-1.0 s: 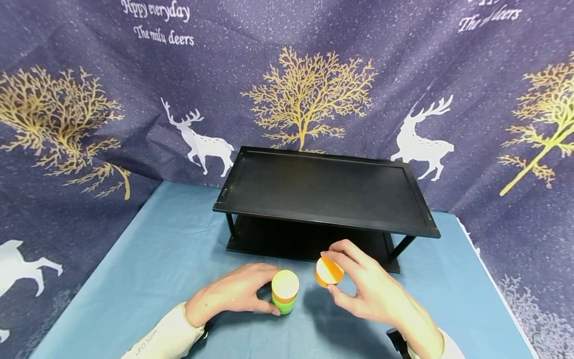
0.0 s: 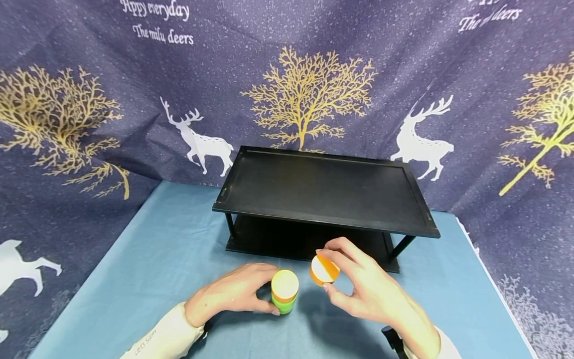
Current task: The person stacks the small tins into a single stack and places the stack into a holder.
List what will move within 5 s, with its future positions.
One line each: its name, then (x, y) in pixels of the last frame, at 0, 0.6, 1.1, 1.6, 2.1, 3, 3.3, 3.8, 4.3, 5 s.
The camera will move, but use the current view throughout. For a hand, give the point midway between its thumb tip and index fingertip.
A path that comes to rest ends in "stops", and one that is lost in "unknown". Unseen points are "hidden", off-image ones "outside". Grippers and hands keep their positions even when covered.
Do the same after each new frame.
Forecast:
orange plastic cup: (324, 270) (321, 270) (316, 271) (310, 272) (306, 272) (302, 273) (300, 273) (297, 273) (294, 274) (291, 273)
right hand: (320, 272) (316, 273) (313, 273) (307, 274) (303, 274) (298, 275) (296, 276) (293, 276) (291, 275) (287, 275)

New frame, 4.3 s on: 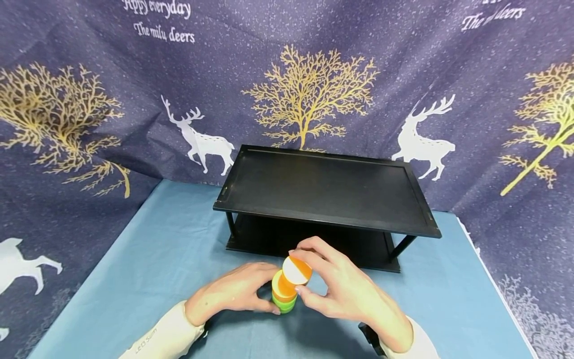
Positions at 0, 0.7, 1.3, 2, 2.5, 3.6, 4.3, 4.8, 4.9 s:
right hand: (292, 274) (288, 275) (286, 275) (282, 280) (281, 282) (281, 283) (285, 281) (291, 276) (292, 276)

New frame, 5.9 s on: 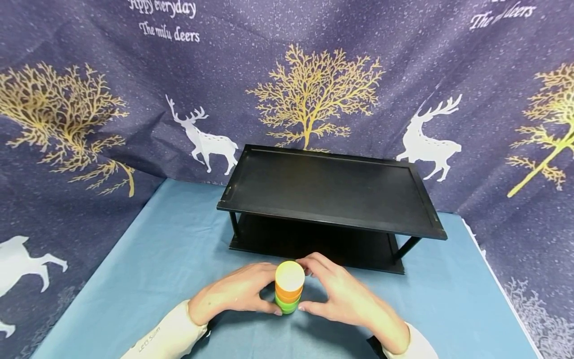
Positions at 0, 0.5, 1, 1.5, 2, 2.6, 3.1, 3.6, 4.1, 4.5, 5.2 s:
orange plastic cup: (290, 278) (290, 278) (290, 278) (290, 278) (290, 278) (290, 277) (291, 277) (295, 277) (300, 274) (307, 273) (314, 265)
nested green and orange cups: (288, 303) (288, 303) (288, 303) (288, 303) (288, 303) (288, 303) (288, 303) (292, 303) (297, 300) (302, 298) (307, 292)
left hand: (286, 300) (286, 300) (287, 299) (287, 300) (286, 301) (285, 302) (286, 303) (289, 303) (293, 302) (298, 300) (302, 296)
right hand: (295, 290) (291, 296) (287, 297) (285, 298) (286, 298) (287, 299) (287, 299) (289, 300) (294, 299) (300, 297) (305, 294)

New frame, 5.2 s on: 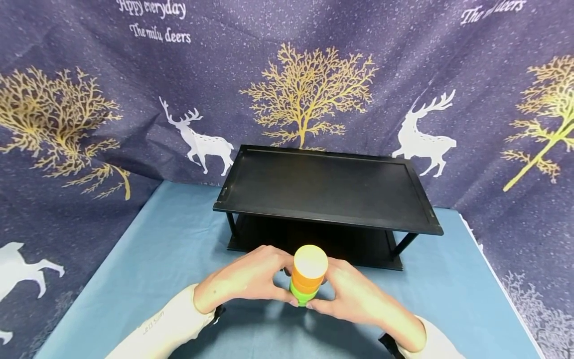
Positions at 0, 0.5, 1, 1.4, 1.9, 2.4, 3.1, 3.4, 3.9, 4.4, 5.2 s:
orange plastic cup: (310, 264) (315, 256) (319, 243) (323, 231) (329, 217) (335, 199) (338, 177) (340, 169) (341, 157) (339, 152) (337, 151)
nested green and orange cups: (304, 291) (308, 285) (312, 273) (316, 262) (321, 250) (326, 234) (328, 215) (330, 207) (332, 194) (331, 188) (330, 186)
left hand: (300, 296) (303, 290) (306, 281) (309, 271) (314, 258) (316, 245) (320, 223) (321, 215) (324, 203) (325, 195) (323, 194)
right hand: (302, 293) (308, 288) (312, 276) (316, 266) (320, 256) (326, 245) (329, 225) (331, 217) (332, 204) (332, 197) (331, 195)

